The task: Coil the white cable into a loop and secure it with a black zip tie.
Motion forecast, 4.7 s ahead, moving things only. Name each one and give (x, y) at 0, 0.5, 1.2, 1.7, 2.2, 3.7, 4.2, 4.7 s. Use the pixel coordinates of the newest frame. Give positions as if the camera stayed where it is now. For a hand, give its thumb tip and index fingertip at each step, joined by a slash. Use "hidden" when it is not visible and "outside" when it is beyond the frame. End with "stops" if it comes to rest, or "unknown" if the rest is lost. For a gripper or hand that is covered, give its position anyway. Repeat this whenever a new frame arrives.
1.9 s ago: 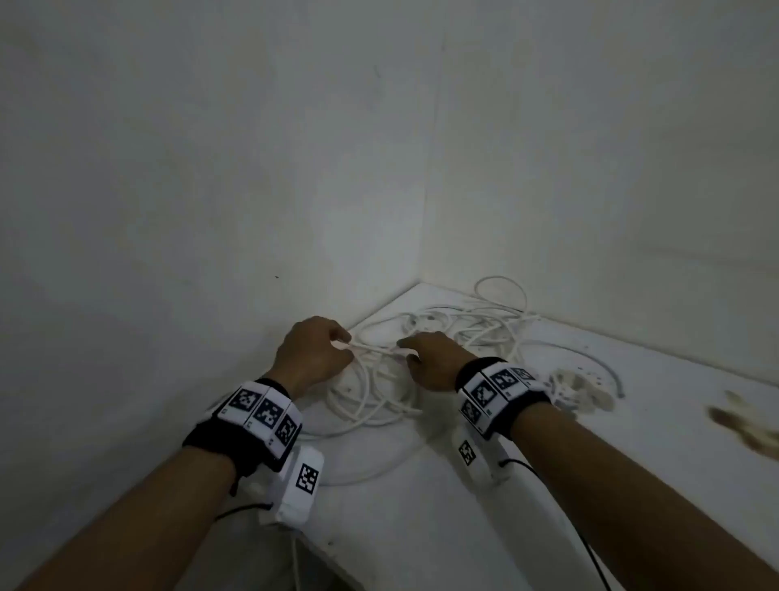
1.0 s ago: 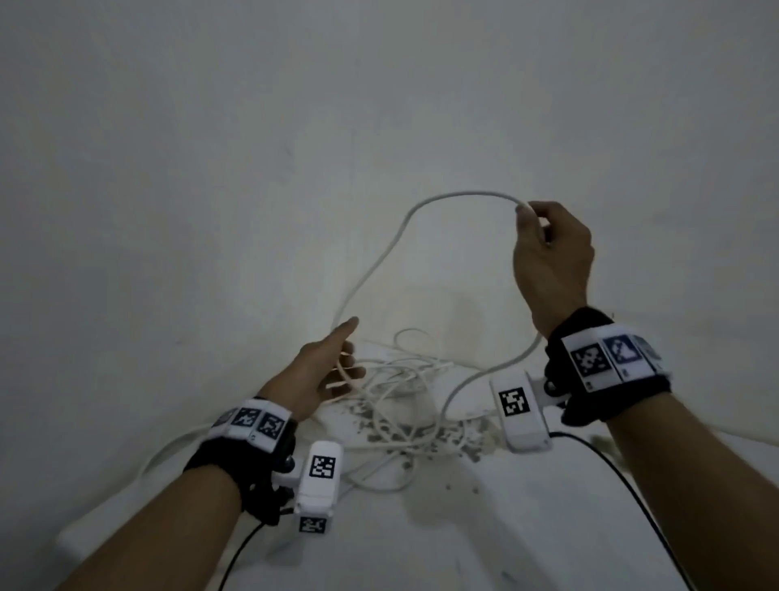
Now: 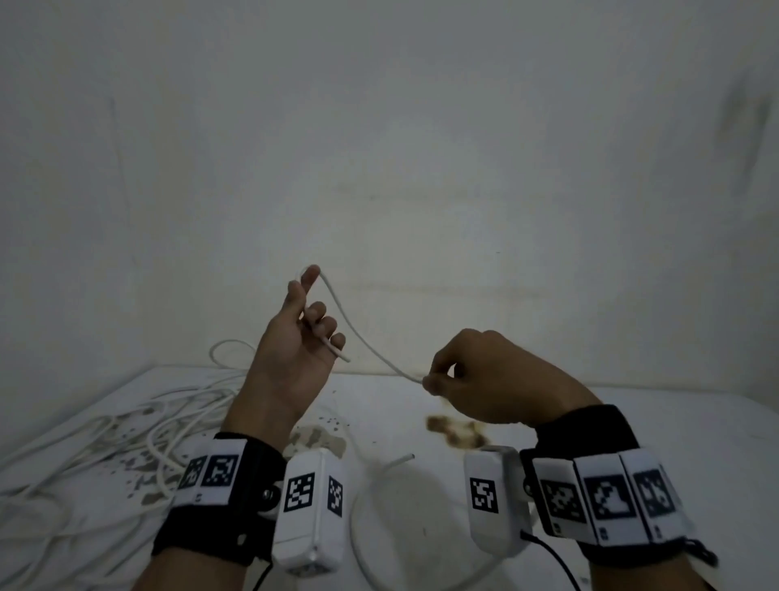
white cable: (402, 372) (403, 329) (421, 331) (407, 311) (402, 303) (382, 336) (353, 338) (349, 318)
left hand: (298, 282)/(321, 271) (387, 332)/(397, 360) (405, 317)/(363, 356) (379, 312)/(342, 354) (344, 292)/(320, 337) (336, 308)/(301, 342) (300, 296)/(276, 335) (251, 306)/(244, 341)
right hand: (418, 376)/(431, 395) (413, 293)/(422, 336) (466, 264)/(454, 299) (460, 261)/(448, 279) (441, 304)/(423, 305) (426, 350)/(415, 349) (441, 308)/(466, 331) (458, 309)/(458, 340)

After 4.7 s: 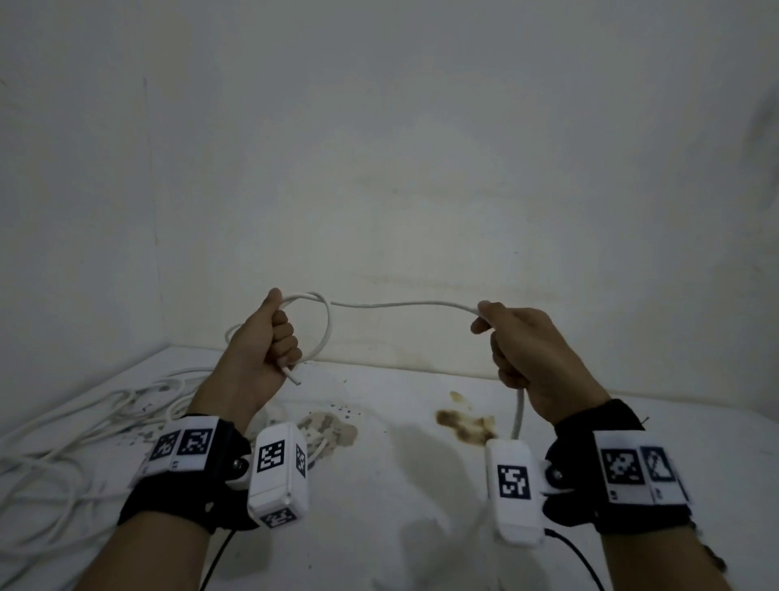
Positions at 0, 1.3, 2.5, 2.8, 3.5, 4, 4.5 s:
white cable: (371, 306) (394, 331) (407, 359) (399, 353) (392, 346) (413, 328) (370, 335)
left hand: (275, 289)/(267, 323) (340, 312)/(352, 330) (388, 309)/(362, 343) (366, 298)/(345, 333) (356, 297)/(339, 333) (382, 296)/(372, 335) (332, 294)/(315, 328)
right hand: (480, 304)/(479, 334) (390, 343)/(402, 378) (456, 351)/(463, 332) (484, 346)/(486, 366) (469, 334)/(456, 348) (423, 333)/(423, 319) (430, 335)/(440, 354)

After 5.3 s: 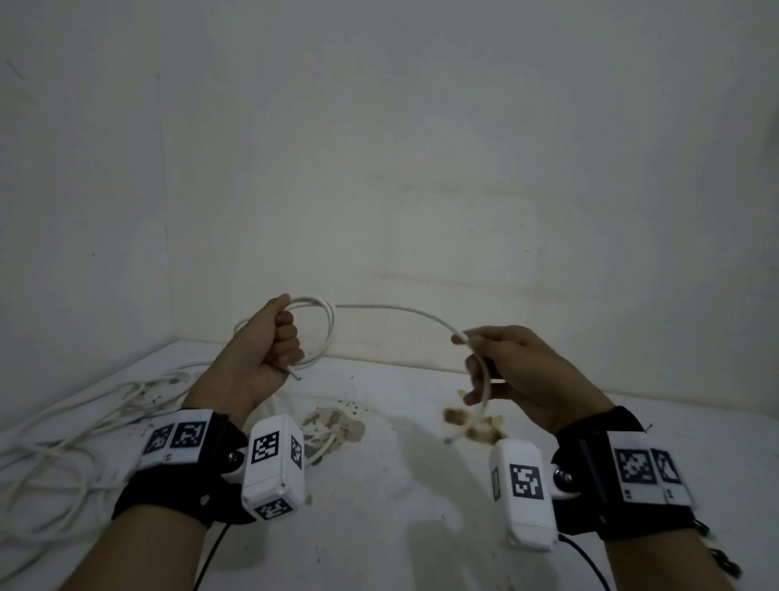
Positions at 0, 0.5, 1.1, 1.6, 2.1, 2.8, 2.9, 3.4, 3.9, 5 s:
white cable: (333, 323) (352, 337) (397, 363) (412, 366) (412, 369) (396, 349) (397, 348) (412, 350) (418, 355) (406, 358)
left hand: (291, 298)/(276, 322) (310, 298)/(312, 313) (399, 319)/(422, 346) (415, 316)/(424, 344) (430, 311)/(408, 352) (383, 275)/(380, 331) (384, 270)/(385, 330) (399, 277)/(401, 342) (400, 280)/(405, 345) (387, 282)/(392, 343)
right hand: (470, 337)/(453, 341) (398, 369)/(410, 371) (388, 330)/(393, 352) (424, 311)/(419, 328) (442, 301)/(475, 307) (432, 344)/(423, 334) (430, 346)/(424, 337) (429, 341)/(440, 323) (424, 340)/(437, 332) (430, 354)/(422, 340)

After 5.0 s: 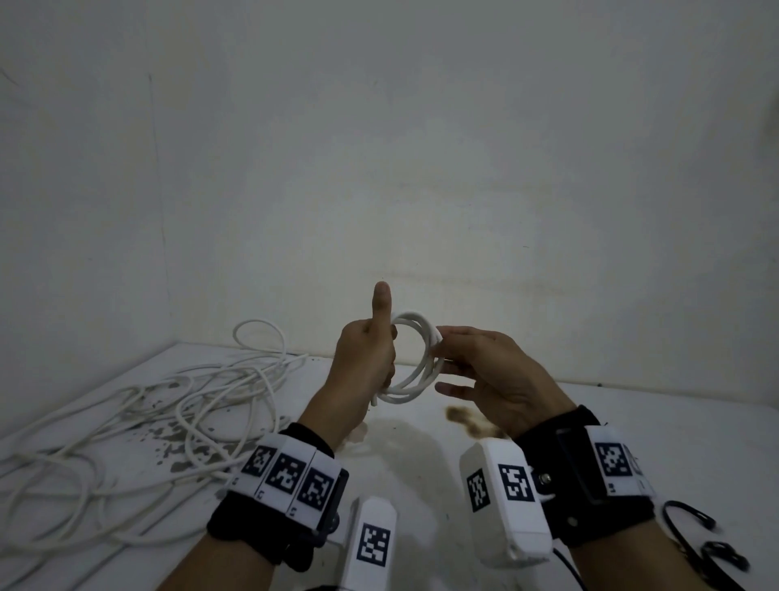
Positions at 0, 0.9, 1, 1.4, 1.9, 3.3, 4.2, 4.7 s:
white cable: (408, 357) (415, 362) (417, 361) (406, 358) (400, 362) (413, 360) (464, 368) (437, 374)
left hand: (387, 280)/(393, 342) (394, 288)/(398, 350) (396, 286)/(400, 348) (387, 281)/(395, 347) (393, 285)/(390, 343) (409, 292)/(412, 325) (460, 319)/(442, 355) (416, 297)/(422, 354)
right hand: (431, 352)/(423, 339) (432, 354)/(439, 346) (432, 347)/(441, 343) (424, 345)/(425, 345) (419, 344)/(423, 352) (435, 300)/(411, 345) (476, 290)/(480, 331) (458, 300)/(458, 341)

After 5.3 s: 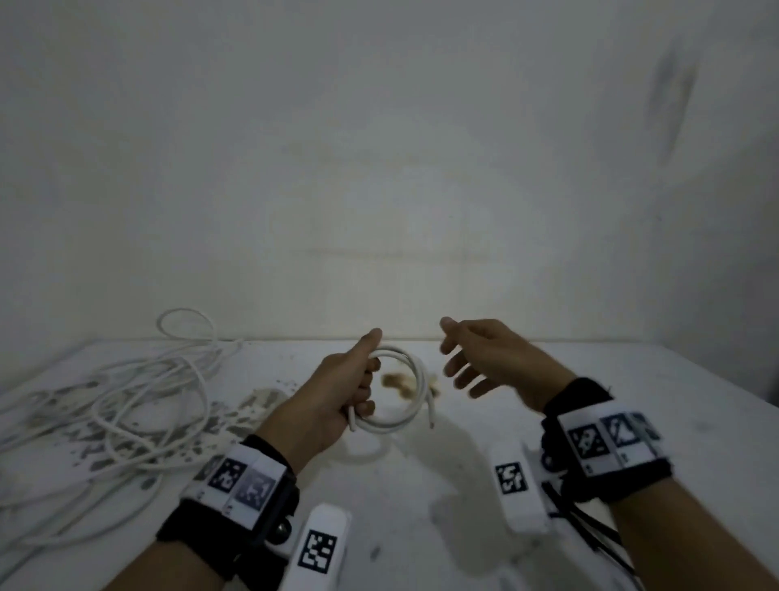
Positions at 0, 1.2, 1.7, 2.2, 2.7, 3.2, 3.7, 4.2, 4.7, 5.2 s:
white cable: (389, 389) (525, 419) (530, 419) (505, 399) (436, 371) (325, 367) (315, 367) (308, 367) (302, 367) (327, 351)
black zip tie: hidden (596, 475) (577, 415) (545, 363) (451, 335) (345, 326) (336, 320) (329, 322) (331, 344) (342, 311)
left hand: (381, 330)/(371, 367) (510, 368)/(513, 395) (511, 366)/(516, 397) (490, 354)/(486, 381) (430, 320)/(426, 331) (338, 314)/(341, 320) (326, 319)/(339, 316) (321, 320)/(333, 318) (329, 321)/(341, 324) (336, 291)/(345, 309)
right hand: (443, 314)/(442, 355) (593, 477)/(608, 482) (575, 389)/(584, 398) (525, 381)/(530, 375) (437, 353)/(437, 338) (354, 299)/(357, 307) (349, 307)/(345, 289) (344, 307)/(338, 293) (342, 320)/(335, 323) (356, 281)/(365, 295)

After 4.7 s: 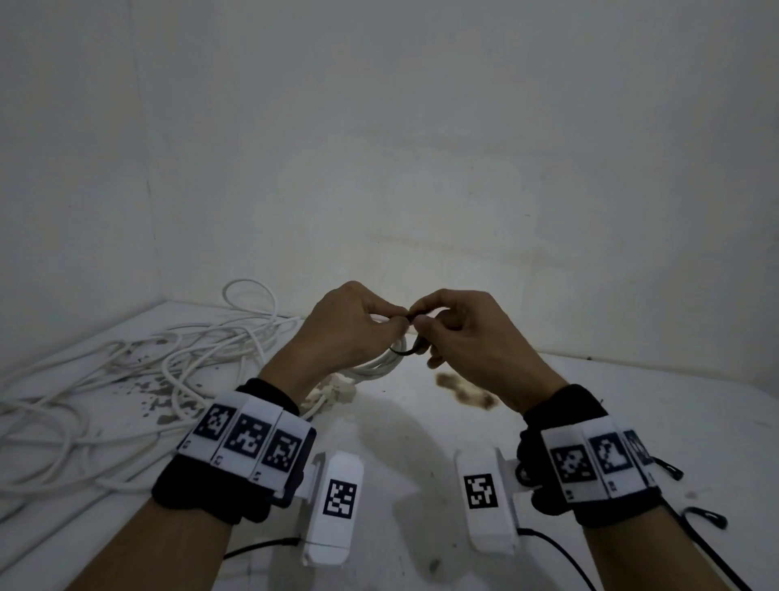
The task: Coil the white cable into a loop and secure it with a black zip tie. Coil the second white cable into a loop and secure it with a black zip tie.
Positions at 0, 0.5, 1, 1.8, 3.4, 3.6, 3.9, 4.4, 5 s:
white cable: (375, 358) (407, 342) (382, 336) (428, 335) (555, 370) (560, 364) (564, 358) (555, 358) (539, 360)
black zip tie: (413, 338) (429, 305) (396, 301) (430, 301) (553, 339) (554, 339) (555, 334) (551, 327) (551, 327)
left hand: (408, 314)/(420, 318) (421, 282)/(428, 302) (388, 282)/(393, 313) (404, 279)/(410, 310) (525, 371)/(524, 364) (526, 367)/(531, 363) (530, 364)/(530, 360) (457, 359)/(451, 346) (58, 421)/(69, 414)
right hand: (423, 314)/(414, 316) (447, 273)/(454, 290) (396, 301)/(409, 324) (475, 213)/(470, 266) (563, 383)/(567, 385) (574, 370)/(578, 373) (582, 364)/(582, 366) (524, 359)/(529, 351) (185, 437)/(196, 408)

